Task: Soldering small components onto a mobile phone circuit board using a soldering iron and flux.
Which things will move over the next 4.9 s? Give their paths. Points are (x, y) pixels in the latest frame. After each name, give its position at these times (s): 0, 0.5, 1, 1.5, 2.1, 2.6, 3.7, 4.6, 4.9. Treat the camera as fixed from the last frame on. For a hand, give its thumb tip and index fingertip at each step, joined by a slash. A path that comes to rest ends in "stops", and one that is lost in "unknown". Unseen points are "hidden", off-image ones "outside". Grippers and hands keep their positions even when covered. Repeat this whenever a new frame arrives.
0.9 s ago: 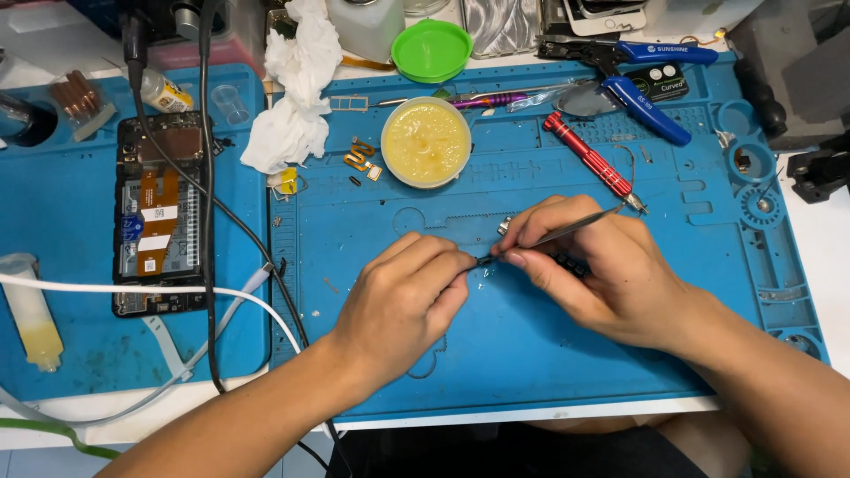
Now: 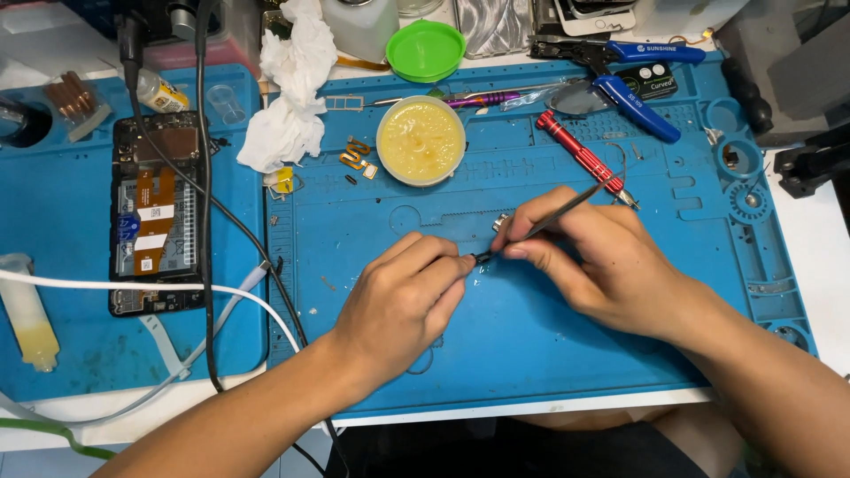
flat metal pry tool: (551, 218) (593, 248) (579, 256) (603, 295) (601, 284) (611, 273) (601, 287) (609, 302) (603, 301)
left hand: (465, 274)/(469, 264) (463, 276)/(470, 264) (463, 274)/(468, 263) (465, 275)/(463, 272) (464, 277)/(464, 274) (466, 270)/(454, 282) (464, 268)/(450, 286) (459, 269)/(454, 277) (459, 269)/(457, 274)
right hand: (517, 251)/(517, 244) (527, 263)/(518, 264) (520, 267)/(513, 268) (531, 280)/(532, 286) (524, 285)/(544, 288) (532, 280)/(549, 281) (526, 284)/(541, 284) (527, 288)/(551, 288) (525, 293)/(546, 291)

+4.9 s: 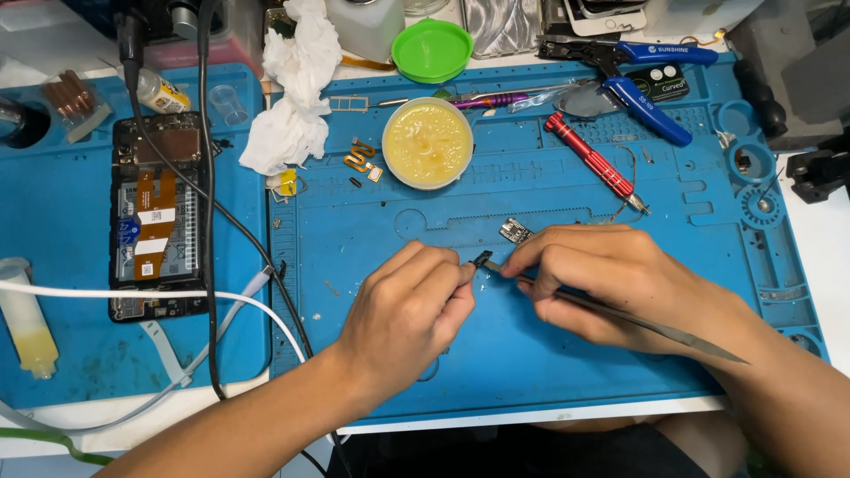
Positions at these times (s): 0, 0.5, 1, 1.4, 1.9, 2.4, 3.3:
flat metal pry tool: (616, 312) (645, 261) (515, 173) stops
small black phone component: (482, 258) (481, 256) (472, 273) (497, 243) (508, 268) (517, 332) (554, 333)
opened black smartphone: (159, 216) (159, 216) (159, 216) (159, 216) (159, 216) (165, 209) outside
left hand: (466, 276)/(464, 281) (464, 272)/(465, 273) (478, 278)/(477, 266) (494, 279)/(485, 262) (502, 412)/(470, 365) (214, 202)/(132, 200) outside/(17, 426)
right hand: (536, 304)/(557, 301) (551, 236)/(576, 210) (532, 256)/(530, 202) (509, 277)/(495, 263) (513, 302)/(518, 290) (510, 355)/(526, 329) (539, 346)/(570, 336)

